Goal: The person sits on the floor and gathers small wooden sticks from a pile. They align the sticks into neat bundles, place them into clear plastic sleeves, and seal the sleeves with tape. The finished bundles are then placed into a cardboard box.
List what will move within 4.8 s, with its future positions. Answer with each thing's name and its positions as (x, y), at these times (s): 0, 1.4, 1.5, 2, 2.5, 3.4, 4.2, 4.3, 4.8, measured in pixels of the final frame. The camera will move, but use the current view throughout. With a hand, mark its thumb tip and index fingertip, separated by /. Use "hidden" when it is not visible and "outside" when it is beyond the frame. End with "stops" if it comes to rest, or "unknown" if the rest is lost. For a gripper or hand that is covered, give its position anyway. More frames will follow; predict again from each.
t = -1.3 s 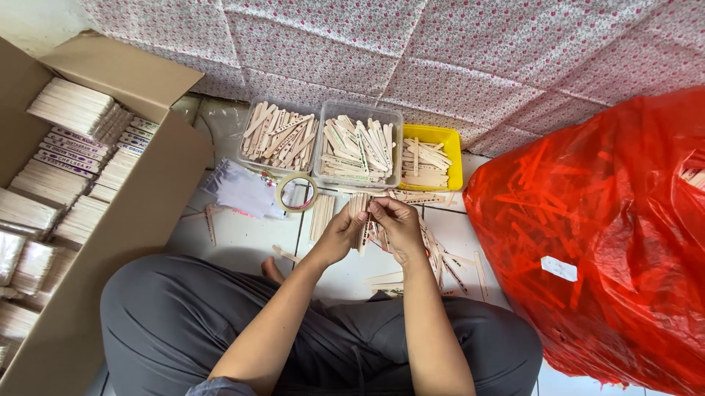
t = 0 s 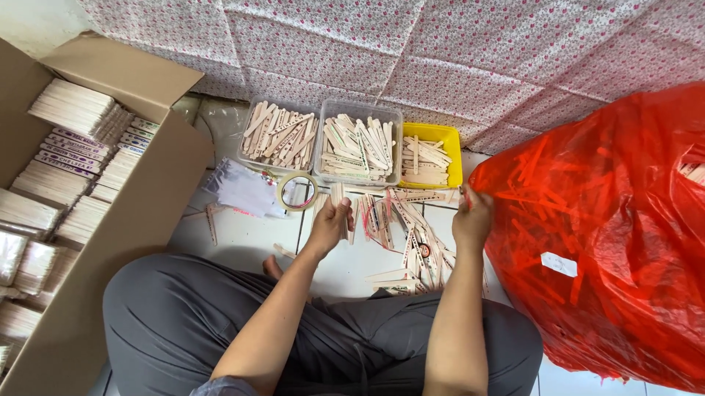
bundle of wooden sticks: (339, 205) (334, 205) (332, 205) (329, 203) (336, 206) (359, 209) (364, 205) (379, 195) (346, 226)
clear plastic sleeve of sticks: (321, 206) (321, 206) hidden hidden hidden (324, 211) (330, 209) (326, 202) (295, 192)
single wooden stick: (464, 196) (387, 194) (363, 212) (344, 218) hidden hidden hidden hidden hidden
left hand: (346, 198)/(349, 211) (342, 199)/(346, 210) (338, 197)/(344, 206) (334, 198)/(338, 202) (346, 202)/(347, 205) (323, 205)/(314, 208) (346, 216)/(338, 214) (346, 205)/(339, 201) (311, 179)/(310, 183)
right hand: (465, 200)/(467, 187) (396, 204)/(395, 203) (361, 214)/(362, 214) (342, 221)/(342, 217) (343, 223)/(344, 216) (358, 217)/(350, 223) (365, 213)/(355, 216) (378, 206)/(369, 209) (358, 236)/(361, 246)

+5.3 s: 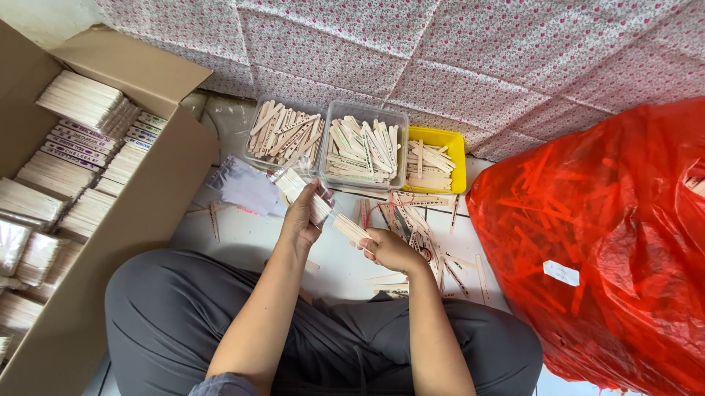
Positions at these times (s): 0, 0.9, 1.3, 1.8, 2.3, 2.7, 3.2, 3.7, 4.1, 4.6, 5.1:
bundle of wooden sticks: (352, 231) (361, 224) (362, 219) (358, 217) (359, 215) (357, 214) (356, 208) (357, 208) hidden hidden hidden
clear plastic sleeve of sticks: (302, 194) (309, 195) (312, 193) (315, 192) (316, 190) (318, 190) (326, 191) (337, 199) (341, 198) (340, 199) (305, 187)
left hand: (320, 179)/(320, 186) (326, 182)/(323, 187) (329, 186)/(320, 186) (337, 188)/(328, 182) (337, 185)/(326, 176) (347, 196)/(326, 178) (360, 212)/(330, 182) (361, 208)/(354, 201) (365, 208)/(356, 201) (357, 201)/(352, 196) (312, 181)/(306, 182)
right hand: (365, 240)/(362, 249) (372, 234)/(373, 246) (370, 230)/(374, 242) (367, 229)/(369, 241) (364, 221)/(361, 233) (361, 224)/(362, 238) (362, 220)/(359, 232) (360, 232)/(377, 196) (365, 218)/(372, 192) (371, 214)/(363, 200) (367, 240)/(371, 229)

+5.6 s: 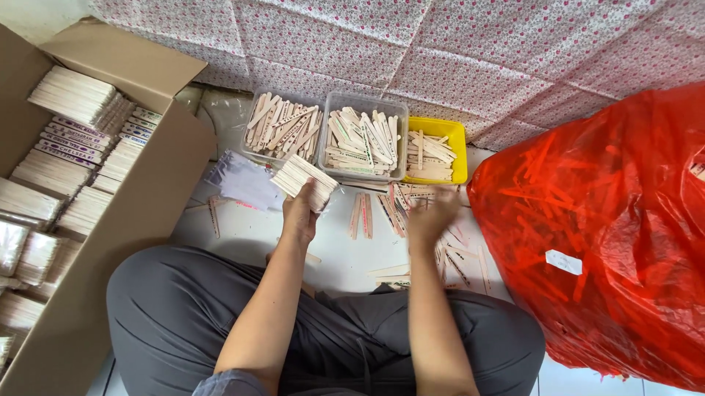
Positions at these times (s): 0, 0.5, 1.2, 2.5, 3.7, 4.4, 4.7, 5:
clear plastic sleeve of sticks: (305, 183) (305, 184) (304, 184) (325, 185) (333, 190) (304, 183) stops
printed wooden stick: (368, 216) (361, 204) (341, 212) (351, 207) hidden hidden hidden hidden
pink-printed wooden stick: (356, 216) hidden hidden hidden hidden (351, 203) (342, 206) (344, 207)
left hand: (311, 177)/(305, 180) (311, 178)/(304, 182) (314, 176)/(305, 178) (342, 187)/(332, 182) (347, 188)/(341, 184) (312, 175)/(306, 176) stops
right hand: (420, 203)/(431, 191) (360, 218)/(361, 213) (350, 221)/(344, 212) (355, 216)/(353, 208) (363, 221)/(366, 216) (360, 215)/(357, 219) (351, 220)/(348, 220) (347, 214)/(348, 221)

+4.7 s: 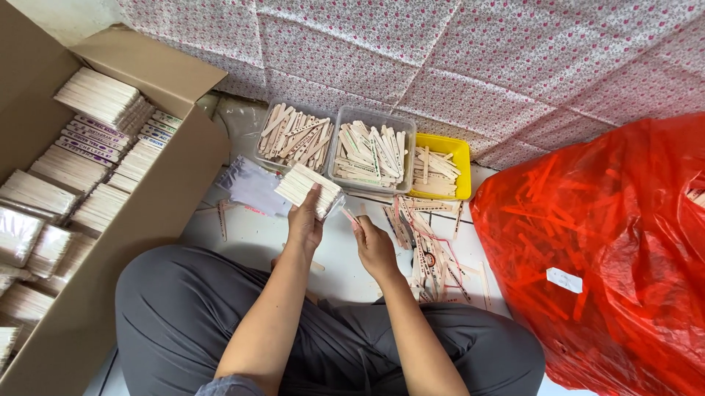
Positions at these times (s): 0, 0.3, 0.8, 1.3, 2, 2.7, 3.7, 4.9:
clear plastic sleeve of sticks: (310, 190) (314, 191) (326, 194) (324, 191) (328, 192) (335, 193) (333, 195) (339, 198)
left hand: (318, 183)/(311, 185) (324, 182)/(316, 185) (341, 189)/(330, 189) (341, 191)/(329, 186) (346, 191)/(336, 186) (351, 197)/(345, 189) (347, 196)/(342, 189) (361, 211)/(350, 199)

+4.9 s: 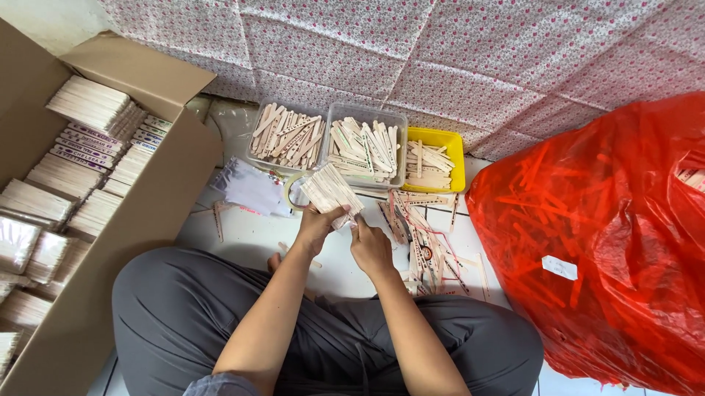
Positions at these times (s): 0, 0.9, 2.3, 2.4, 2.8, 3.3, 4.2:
clear plastic sleeve of sticks: (332, 195) (330, 193) (327, 189) (325, 189) (329, 193) (346, 201) (339, 200)
left hand: (353, 207)/(343, 196) (353, 204)/(341, 190) (349, 201)/(339, 189) (345, 199)/(335, 188) (347, 202)/(337, 191) (367, 219)/(358, 209) (351, 206)/(348, 197)
right hand: (355, 223)/(356, 219) (354, 228)/(351, 229) (360, 227)/(356, 215) (362, 225)/(360, 214) (360, 240)/(355, 220) (356, 227)/(371, 192) (352, 226)/(362, 197)

